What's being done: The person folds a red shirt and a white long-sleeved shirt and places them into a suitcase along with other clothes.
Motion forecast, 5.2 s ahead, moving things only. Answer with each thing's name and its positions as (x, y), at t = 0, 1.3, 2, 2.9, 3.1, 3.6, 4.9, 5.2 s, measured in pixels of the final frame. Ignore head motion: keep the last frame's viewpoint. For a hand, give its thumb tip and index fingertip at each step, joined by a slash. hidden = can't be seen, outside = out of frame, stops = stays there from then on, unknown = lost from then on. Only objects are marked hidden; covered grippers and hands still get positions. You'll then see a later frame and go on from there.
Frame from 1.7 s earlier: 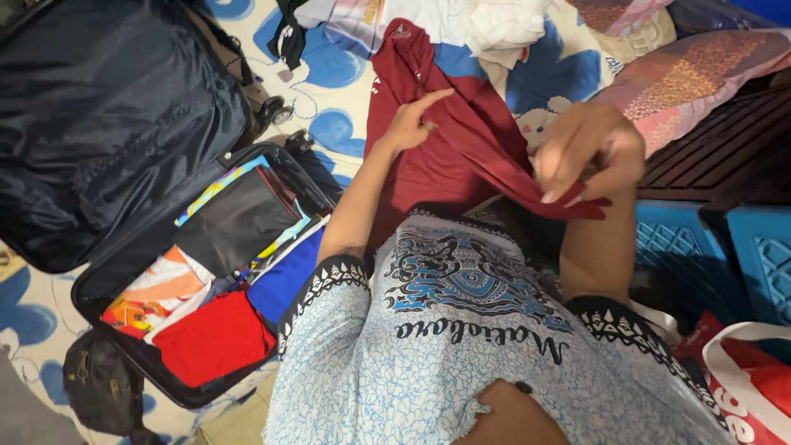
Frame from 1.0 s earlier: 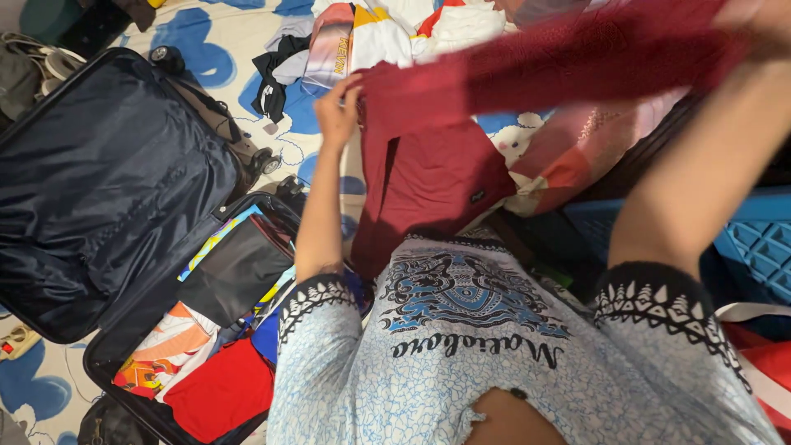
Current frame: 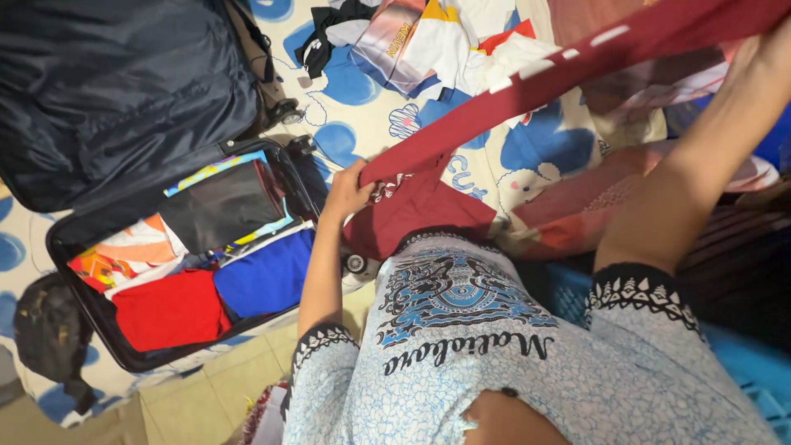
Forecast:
dark red long-sleeved shirt: (414, 185) (380, 122) (377, 139) (391, 176) (391, 180) (395, 182) (380, 162) (391, 162)
left hand: (374, 185)/(369, 170) (299, 38)/(301, 34) (345, 147)/(338, 135) (377, 256)/(371, 243) (369, 255)/(348, 232) (367, 231)/(357, 220) (404, 246)/(396, 236) (411, 267)/(415, 254)

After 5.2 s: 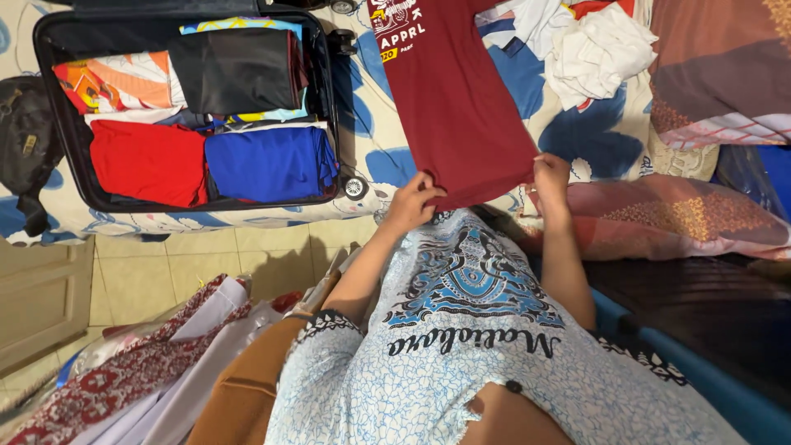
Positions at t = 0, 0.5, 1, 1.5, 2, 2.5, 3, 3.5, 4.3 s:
dark red long-sleeved shirt: (447, 80) (450, 91) (454, 96) (453, 92) (449, 92) (446, 97) (450, 96) (449, 94) (455, 81)
left hand: (429, 203)/(439, 191) (440, 215)/(445, 207) (433, 189)/(422, 193) (437, 198)/(424, 189) (434, 205)/(427, 190) (433, 198)/(437, 176) (435, 198)/(438, 178) (435, 195)/(438, 179) (401, 48)/(403, 40)
right hand: (536, 164)/(529, 161) (523, 172)/(523, 178) (521, 180)/(529, 181) (524, 182)/(528, 182) (525, 174)/(534, 167) (516, 156)/(523, 159) (512, 156)/(522, 155) (514, 158)/(522, 159) (500, 80)/(509, 73)

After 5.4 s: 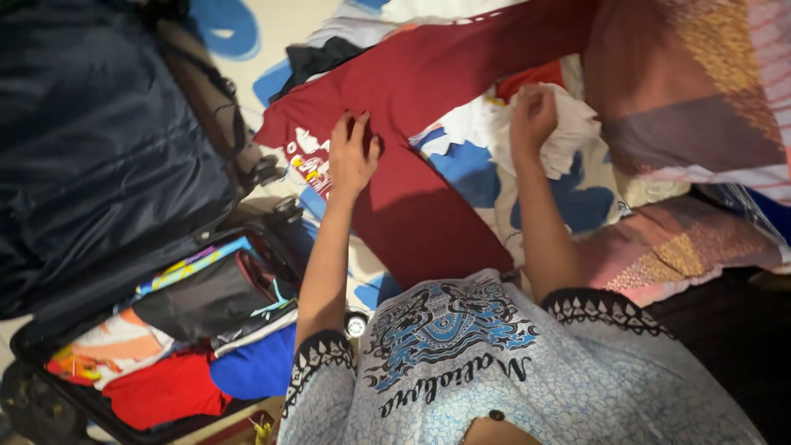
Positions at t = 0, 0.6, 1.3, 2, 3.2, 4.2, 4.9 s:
dark red long-sleeved shirt: (395, 179) (400, 175) (388, 211) (386, 225) (391, 248) (375, 222) (378, 211)
left hand: (372, 136)/(366, 116) (384, 146)/(368, 110) (356, 145)/(345, 120) (368, 242)/(363, 231) (382, 263)/(376, 251) (395, 300)/(377, 279) (393, 296)/(390, 298)
right hand: (524, 89)/(526, 88) (558, 24)/(580, 15) outside (304, 196)/(302, 178) (354, 224)/(338, 200) (459, 264)/(471, 245) (462, 260)/(476, 258)

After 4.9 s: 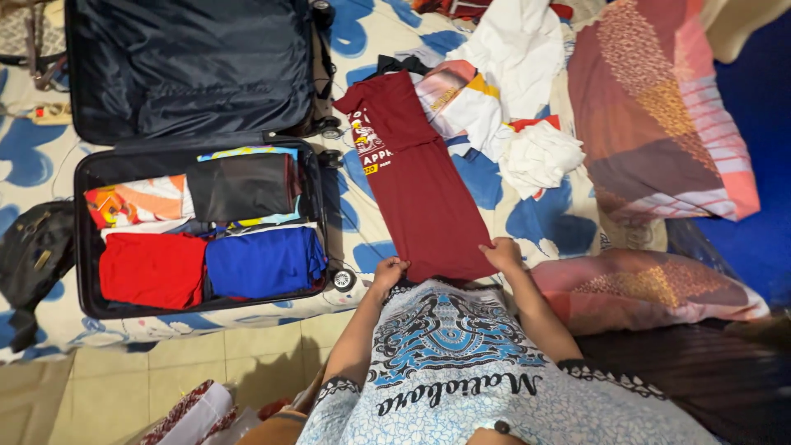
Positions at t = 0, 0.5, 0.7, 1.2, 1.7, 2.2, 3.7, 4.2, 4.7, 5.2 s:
dark red long-sleeved shirt: (420, 179) (418, 180) (414, 180) (414, 179) (409, 170) (402, 153) (406, 188) stops
left hand: (410, 260)/(406, 262) (419, 272)/(413, 270) (417, 272)/(412, 266) (405, 250)/(396, 240) (387, 238)/(374, 223) (375, 219)/(375, 207) (382, 253)/(383, 257) (380, 227)/(378, 229) (383, 246)/(381, 251) (393, 267)/(392, 265)
right hand: (479, 245)/(492, 249) (479, 253)/(483, 252) (484, 253)/(486, 251) (491, 233)/(490, 218) (494, 212)/(484, 198) (481, 185)/(486, 174) (466, 231)/(472, 228) (452, 214)/(459, 207) (464, 227)/(472, 228) (457, 246)/(463, 246)

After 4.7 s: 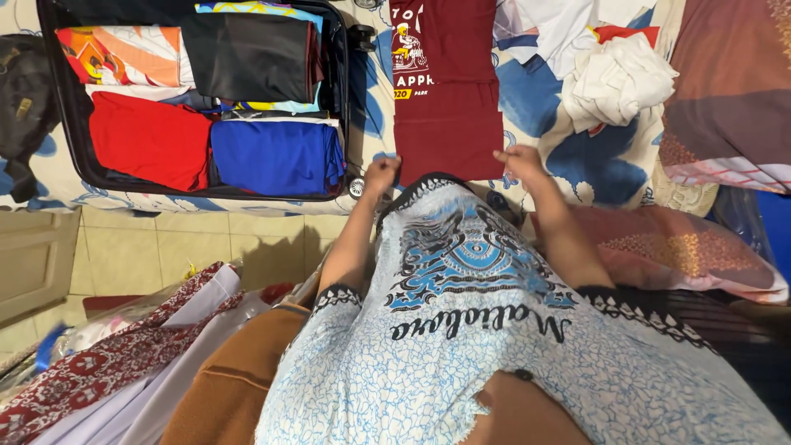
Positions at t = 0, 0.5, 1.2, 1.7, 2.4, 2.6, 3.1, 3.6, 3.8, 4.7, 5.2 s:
dark red long-sleeved shirt: (445, 93) (441, 91) (440, 86) (446, 78) (444, 76) (446, 90) (456, 123) (457, 107) (454, 117) (440, 107) (377, 158)
left hand: (399, 158)/(396, 164) (407, 184)/(406, 182) (400, 177)/(394, 170) (399, 165)/(403, 157) (395, 147)/(394, 143) (396, 166)/(395, 165) (403, 161)/(399, 157) (408, 100)/(393, 81) (411, 116)/(395, 120) (358, 132)/(360, 143) (304, 151)/(315, 156)
right hand: (495, 152)/(503, 154) (482, 173)/(488, 173) (493, 168)/(499, 157) (504, 167)/(496, 152) (509, 141)/(508, 133) (505, 159)/(504, 152) (507, 151)/(509, 143) (506, 93)/(524, 70) (495, 113)/(511, 111) (503, 100)/(548, 29) (442, 134)/(436, 122)

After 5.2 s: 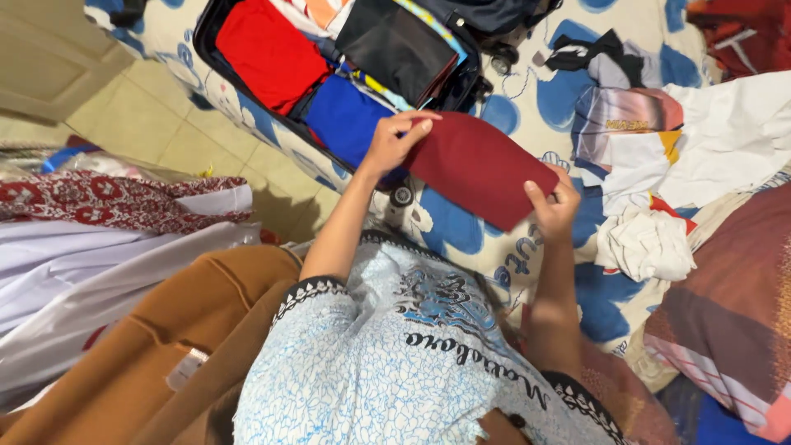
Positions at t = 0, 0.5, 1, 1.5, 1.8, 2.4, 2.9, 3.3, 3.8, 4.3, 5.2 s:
dark red long-sleeved shirt: (478, 167) (375, 100) (318, 59) (358, 88) stops
crumpled white shirt: (645, 245) (645, 245) (645, 245) (645, 245) (645, 245) (645, 245) (645, 245) (705, 271) (596, 252) (585, 252) (581, 250)
left hand: (426, 126)/(428, 136) (331, 77)/(330, 58) (282, 26)/(267, 11) (391, 65)/(387, 62) (518, 114)/(511, 114) (541, 228)/(543, 224) (512, 237)/(537, 224) (501, 234)/(521, 222) (544, 230)/(563, 210) (540, 228)/(544, 221) (550, 211)/(547, 212)
right hand: (530, 184)/(531, 173) (407, 131)/(445, 109) (345, 102)/(366, 50) (391, 128)/(388, 115) (551, 206)/(539, 206) (541, 262)/(530, 263) (598, 284)/(601, 289) (653, 277)/(654, 278) (587, 270)/(592, 261) (560, 265)/(563, 262) (529, 252)/(535, 253)

